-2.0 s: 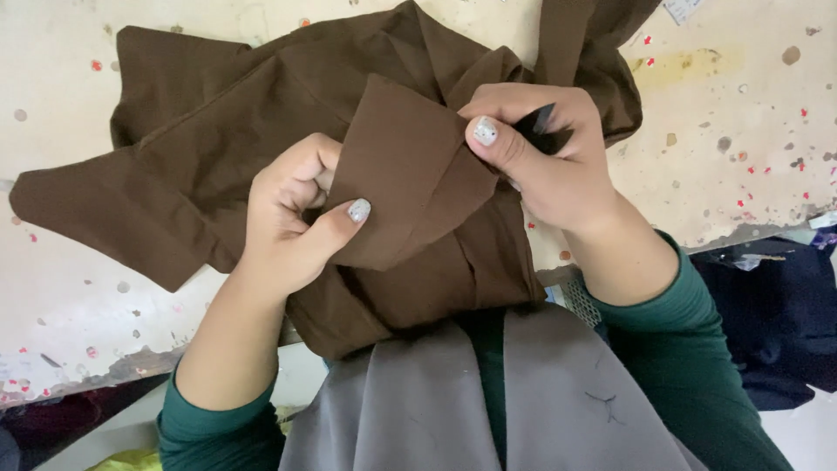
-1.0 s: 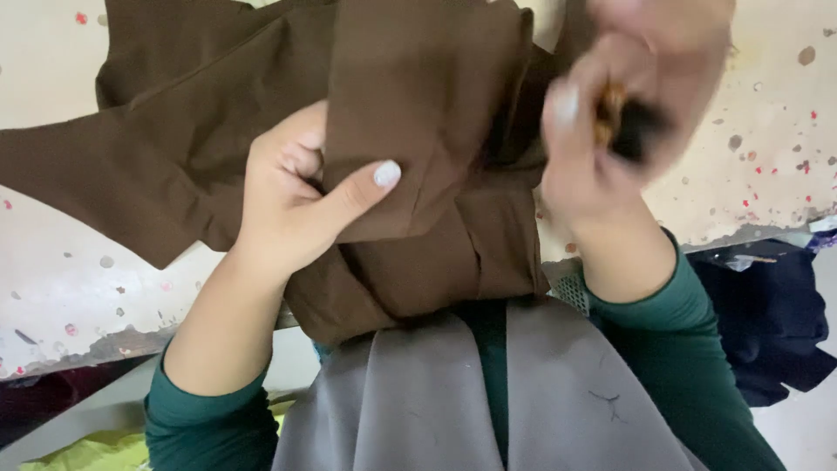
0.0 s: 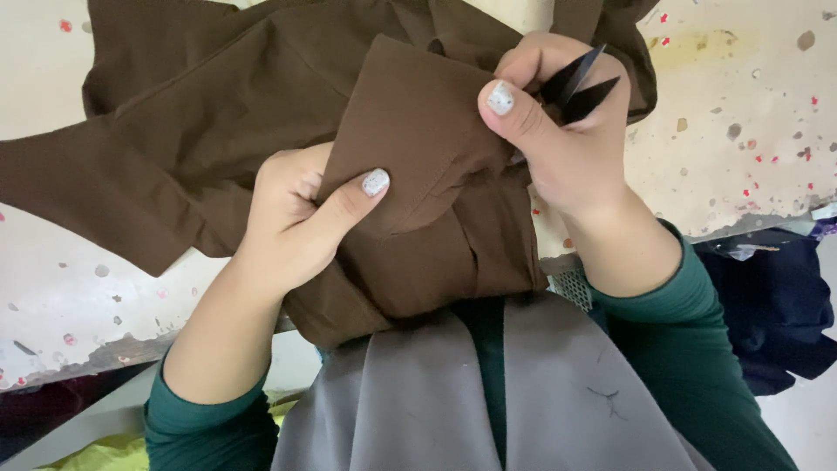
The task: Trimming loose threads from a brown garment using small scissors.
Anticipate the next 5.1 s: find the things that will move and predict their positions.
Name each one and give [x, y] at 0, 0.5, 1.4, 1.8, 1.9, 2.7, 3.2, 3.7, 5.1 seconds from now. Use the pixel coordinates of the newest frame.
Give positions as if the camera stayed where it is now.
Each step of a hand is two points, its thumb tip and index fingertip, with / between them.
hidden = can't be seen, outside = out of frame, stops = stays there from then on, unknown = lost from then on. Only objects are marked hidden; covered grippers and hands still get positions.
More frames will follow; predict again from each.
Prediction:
brown garment: [377, 147] [365, 148] [344, 157] [348, 160] [352, 159] [362, 155] [340, 153] [339, 137] [322, 141]
small thread snips with black blades: [565, 96] [546, 109] [459, 153] [476, 166] [481, 166] [488, 163] [534, 144] [452, 184] [423, 188]
left hand: [379, 175]/[323, 205] [399, 202]/[372, 198] [365, 166]/[370, 160] [409, 205]/[369, 158] [410, 200]/[372, 162] [388, 191]/[377, 188] [343, 164]/[322, 162] [356, 164]/[332, 170] [355, 167]/[323, 177]
right hand: [488, 87]/[508, 114] [464, 95]/[491, 120] [404, 184]/[420, 150] [404, 173]/[444, 186] [406, 170]/[453, 187] [403, 173]/[469, 194] [436, 156]/[456, 109] [442, 169]/[436, 173] [428, 178]/[429, 184]

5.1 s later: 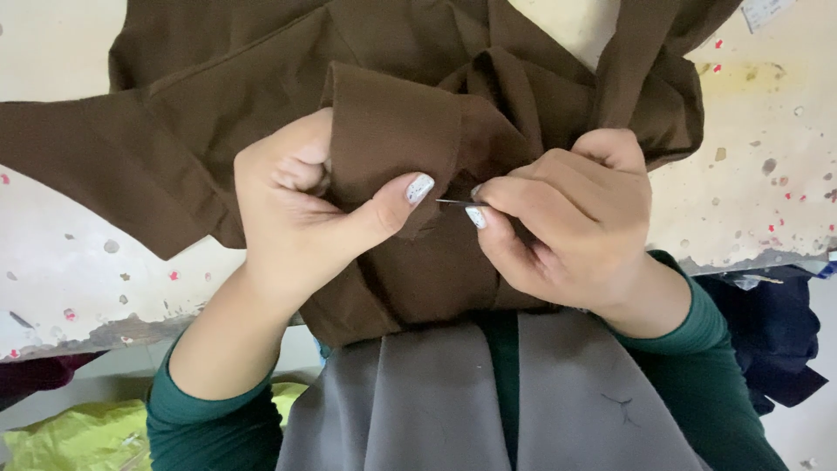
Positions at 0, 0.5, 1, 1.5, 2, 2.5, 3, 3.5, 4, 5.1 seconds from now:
brown garment: [390, 144] [399, 144] [412, 149] [405, 143] [405, 146] [408, 148] [388, 152] stops
small thread snips with black blades: [487, 204] [495, 210] [519, 189] [512, 195] [510, 196] [508, 194] [659, 181] [503, 202] [502, 204] [492, 209]
left hand: [422, 176]/[384, 182] [428, 182]/[388, 195] [434, 180]/[407, 201] [425, 181]/[400, 193] [427, 182]/[401, 195] [430, 183]/[403, 191] [414, 172]/[395, 179] [418, 189]/[395, 190] [424, 187]/[380, 202] [424, 186]/[393, 204]
right hand: [496, 194]/[491, 199] [482, 207]/[480, 213] [500, 183]/[504, 187] [496, 177]/[507, 197] [496, 178]/[503, 196] [488, 182]/[499, 197] [732, 156]/[692, 139] [474, 188]/[497, 205] [477, 185]/[498, 207] [464, 203]/[484, 213]

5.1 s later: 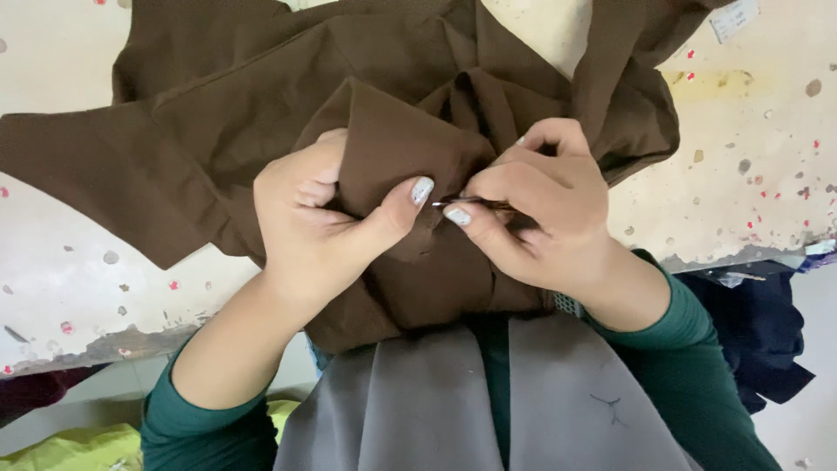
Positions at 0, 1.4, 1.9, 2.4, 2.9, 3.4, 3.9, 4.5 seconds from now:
brown garment: [385, 152] [380, 153] [380, 155] [390, 151] [393, 151] [403, 153] [407, 150] [406, 144]
small thread snips with black blades: [487, 203] [490, 185] [509, 191] [497, 193] [498, 193] [543, 212] [522, 190] [503, 198]
left hand: [422, 181]/[393, 200] [404, 173]/[384, 182] [419, 182]/[382, 196] [423, 182]/[385, 201] [425, 180]/[383, 207] [432, 180]/[395, 197] [415, 169]/[401, 123] [430, 183]/[397, 108]
right hand: [460, 197]/[479, 208] [472, 177]/[486, 182] [481, 181]/[496, 196] [476, 176]/[494, 195] [480, 176]/[497, 197] [475, 213]/[508, 186] [512, 198]/[502, 178] [498, 184]/[500, 194]

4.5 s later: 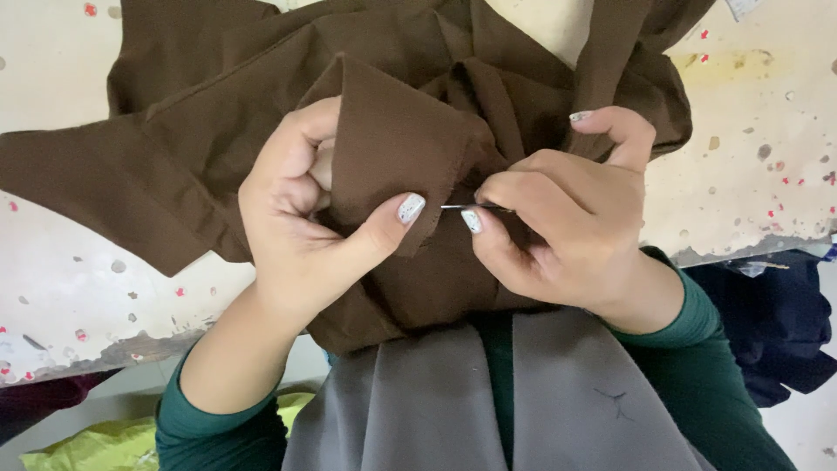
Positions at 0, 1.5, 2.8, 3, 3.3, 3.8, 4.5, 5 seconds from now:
brown garment: [387, 157] [376, 162] [355, 165] [340, 164] [339, 166] [371, 169] [442, 207] [444, 257]
small thread snips with black blades: [493, 207] [489, 207] [494, 218] [480, 202] [481, 194] [564, 165] [551, 204] [717, 71]
left hand: [414, 197]/[376, 121] [411, 197]/[360, 120] [362, 162]/[330, 159] [359, 166]/[328, 158] [361, 168]/[331, 160] [384, 168]/[370, 170] [429, 197]/[418, 185] [441, 190]/[446, 166]
right hand: [487, 193]/[490, 202] [478, 197]/[485, 209] [480, 219]/[503, 170] [468, 200]/[486, 190] [470, 187]/[481, 175] [505, 202]/[533, 111] [495, 169]/[503, 175] [620, 47]/[630, 31]

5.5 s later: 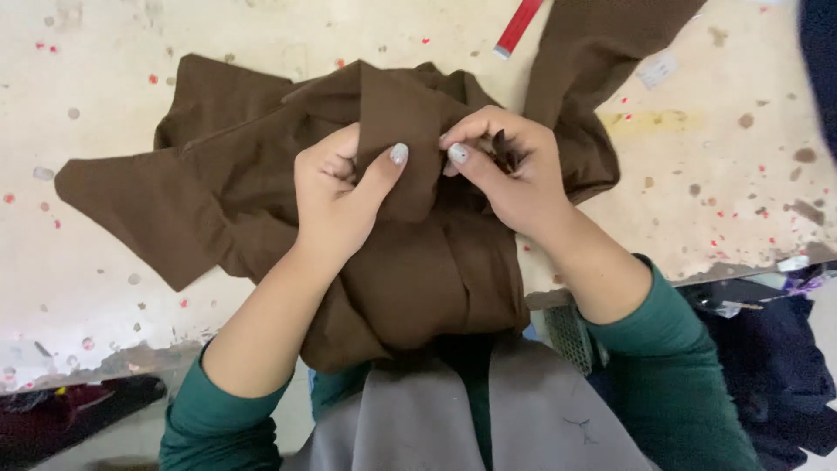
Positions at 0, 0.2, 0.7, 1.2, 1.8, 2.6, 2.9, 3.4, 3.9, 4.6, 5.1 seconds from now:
brown garment: [390, 196] [392, 181] [383, 152] [385, 162] [383, 163] [381, 164] [381, 165] [386, 165] [388, 168] [375, 172] [381, 171]
small thread snips with black blades: [504, 153] [501, 152] [523, 128] [481, 156] [467, 160] [466, 159] [466, 159] [474, 165] [500, 209] [626, 79] [479, 178]
left hand: [398, 149]/[404, 151] [402, 156]/[408, 162] [408, 170]/[413, 163] [395, 143]/[377, 151] [399, 156]/[378, 152] [400, 153]/[376, 157] [400, 153]/[374, 161] [405, 154]/[376, 164] [410, 161]/[384, 166] [401, 161]/[385, 160] [408, 159]/[390, 159]
right hand: [451, 142]/[445, 139] [439, 159]/[443, 152] [479, 131]/[462, 121] [455, 151]/[477, 151] [457, 144]/[471, 158] [460, 143]/[473, 159] [459, 144]/[473, 159] [444, 166]/[463, 170] [443, 167]/[449, 164] [594, 53]/[593, 59] [436, 174]/[450, 181]

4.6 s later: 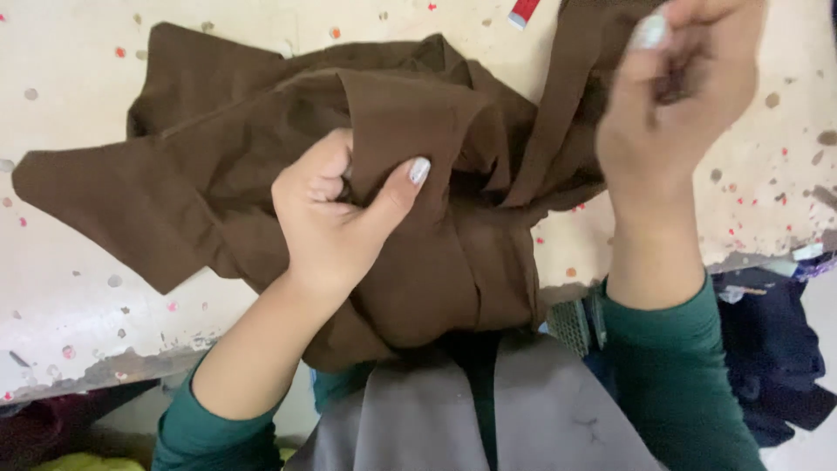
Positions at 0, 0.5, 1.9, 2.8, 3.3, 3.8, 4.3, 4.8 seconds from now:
brown garment: [382, 181] [389, 179] [391, 174] [400, 171] stops
small thread snips with black blades: [677, 76] [501, 186] [514, 172] [492, 177] [493, 179] [492, 176] [495, 172] [521, 160]
left hand: [413, 168]/[394, 166] [420, 166]/[399, 165] [420, 177]/[398, 172] [414, 173]/[386, 169] [416, 177]/[388, 175] [416, 174]/[389, 176] [415, 176]/[387, 184] [419, 183]/[383, 195]
right hand: [643, 44]/[638, 51] [452, 182]/[465, 189] [512, 181]/[492, 147] [483, 162]/[489, 173] [486, 166]/[488, 175] [477, 165]/[483, 173] [477, 174]/[477, 182] [510, 160]/[506, 162]

